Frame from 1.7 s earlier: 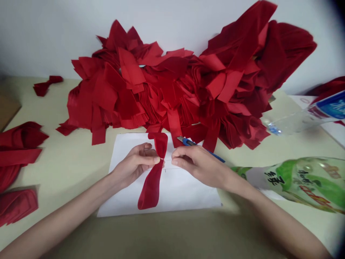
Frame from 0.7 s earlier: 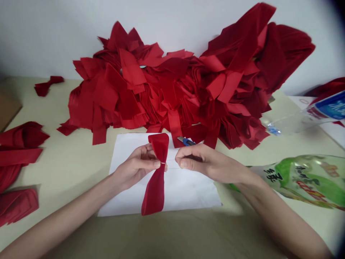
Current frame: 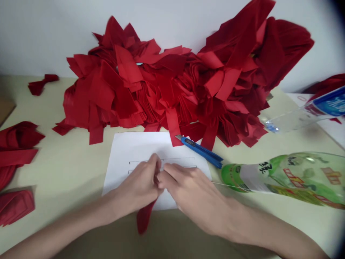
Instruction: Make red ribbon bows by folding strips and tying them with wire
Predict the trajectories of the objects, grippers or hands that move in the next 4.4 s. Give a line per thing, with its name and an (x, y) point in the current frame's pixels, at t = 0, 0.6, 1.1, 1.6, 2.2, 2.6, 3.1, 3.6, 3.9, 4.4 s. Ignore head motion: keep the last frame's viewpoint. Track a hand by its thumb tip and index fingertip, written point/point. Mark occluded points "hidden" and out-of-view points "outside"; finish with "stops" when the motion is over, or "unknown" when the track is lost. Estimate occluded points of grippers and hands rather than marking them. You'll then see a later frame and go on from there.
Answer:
red ribbon bow: (149, 205) (155, 158) (155, 155) (154, 158) (160, 169) (161, 162) (162, 160) (162, 158) (162, 161) (159, 159)
blue utility knife: (201, 150) (201, 150) (201, 150) (201, 150) (201, 150) (201, 150) (201, 150) (201, 150) (201, 150) (183, 140)
left hand: (160, 186)/(158, 175) (158, 153)/(145, 148) (156, 152)/(152, 148) (156, 159)/(155, 154) (161, 168)/(165, 164) (162, 159)/(162, 155) (161, 159)/(166, 154) (162, 158)/(166, 151) (163, 161)/(166, 158) (161, 157)/(160, 158)
right hand: (183, 194)/(167, 189) (174, 158)/(170, 165) (170, 159)/(164, 165) (169, 154)/(166, 156) (164, 162)/(160, 169) (163, 157)/(162, 161) (162, 154)/(164, 158) (169, 147)/(170, 151) (174, 144)/(176, 146) (179, 143)/(179, 140)

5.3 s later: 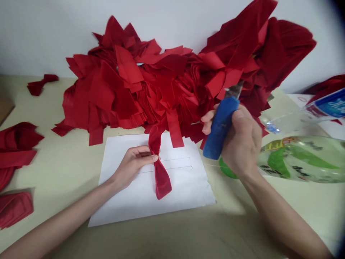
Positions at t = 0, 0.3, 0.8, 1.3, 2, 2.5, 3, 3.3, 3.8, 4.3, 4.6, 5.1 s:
red ribbon bow: (157, 159) (156, 157) (155, 157) (155, 159) (160, 158) (162, 161) (164, 165) (165, 165) (163, 162) (163, 162) stops
blue utility knife: (222, 122) (193, 171) (177, 166) (175, 162) (187, 140) (186, 144) (201, 150) stops
left hand: (159, 157)/(159, 157) (158, 155)/(158, 155) (157, 155)/(157, 156) (159, 157)/(158, 157) (162, 157)/(162, 155) (162, 161)/(163, 155) (165, 165)/(166, 159) (165, 166)/(165, 160) (164, 162)/(166, 154) (162, 161)/(164, 152) (165, 165)/(167, 156) (162, 156)/(160, 150)
right hand: (230, 111)/(213, 113) (183, 154)/(170, 159) (177, 161)/(171, 162) (181, 161)/(178, 167) (192, 143)/(192, 144) (185, 138)/(189, 137) (167, 163)/(165, 166) (169, 161)/(169, 168) (167, 160)/(169, 164) (173, 152)/(173, 156) (168, 160)/(167, 164) (170, 158)/(166, 161)

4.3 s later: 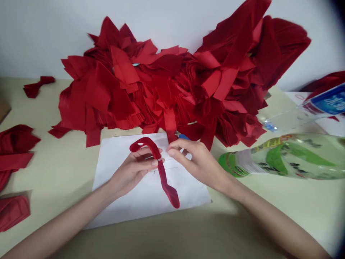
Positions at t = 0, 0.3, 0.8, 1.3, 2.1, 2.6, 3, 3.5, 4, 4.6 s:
red ribbon bow: (160, 162) (160, 160) (160, 159) (159, 160) (162, 166) (161, 161) (167, 146) (161, 138) (160, 144) (158, 149)
left hand: (158, 162)/(160, 152) (162, 165)/(163, 156) (158, 156)/(157, 150) (158, 156)/(157, 154) (158, 163)/(157, 155) (155, 159)/(153, 150) (145, 144)/(142, 147) (139, 138)/(133, 143) (136, 143)/(133, 143) (129, 152)/(127, 151)
right hand: (170, 152)/(169, 156) (164, 160)/(164, 164) (167, 158)/(163, 161) (162, 161)/(162, 162) (165, 164)/(165, 160) (166, 154)/(163, 155) (177, 149)/(174, 145) (182, 140)/(181, 133) (185, 141)/(185, 133) (186, 142)/(183, 139)

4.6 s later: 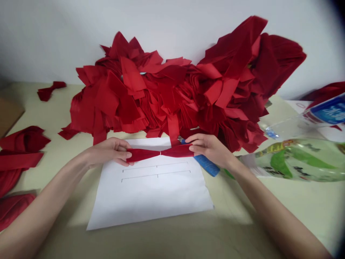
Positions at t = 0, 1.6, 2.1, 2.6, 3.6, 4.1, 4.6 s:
red ribbon bow: (161, 153) hidden (338, 188) stops
green-label plastic bottle wound with thread: (289, 160) hidden (306, 169) stops
red ribbon strip: hidden hidden hidden (70, 158) (155, 145) (166, 149) (174, 156)
red ribbon strip: hidden hidden hidden hidden (103, 161) (80, 162) (48, 164)

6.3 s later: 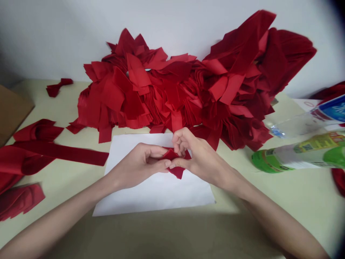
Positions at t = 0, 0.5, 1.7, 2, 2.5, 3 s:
red ribbon strip: (175, 163) (175, 163) (155, 150) (163, 151) (167, 152) (166, 158)
left hand: (173, 165)/(174, 172) (174, 167)/(178, 172) (121, 138)/(122, 139) (133, 147)/(131, 151) (134, 153)/(133, 158) unknown
right hand: (173, 162)/(176, 147) (174, 163)/(179, 151) (187, 161)/(180, 154) (193, 153)/(190, 150) (203, 145)/(205, 149) (200, 153)/(204, 157)

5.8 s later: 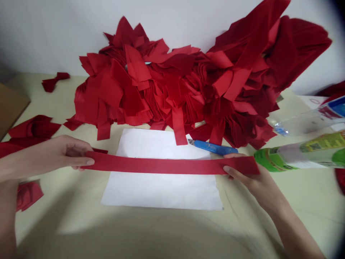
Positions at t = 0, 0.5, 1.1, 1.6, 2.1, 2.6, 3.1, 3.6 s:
red ribbon strip: (168, 166) (177, 167) (183, 167) stops

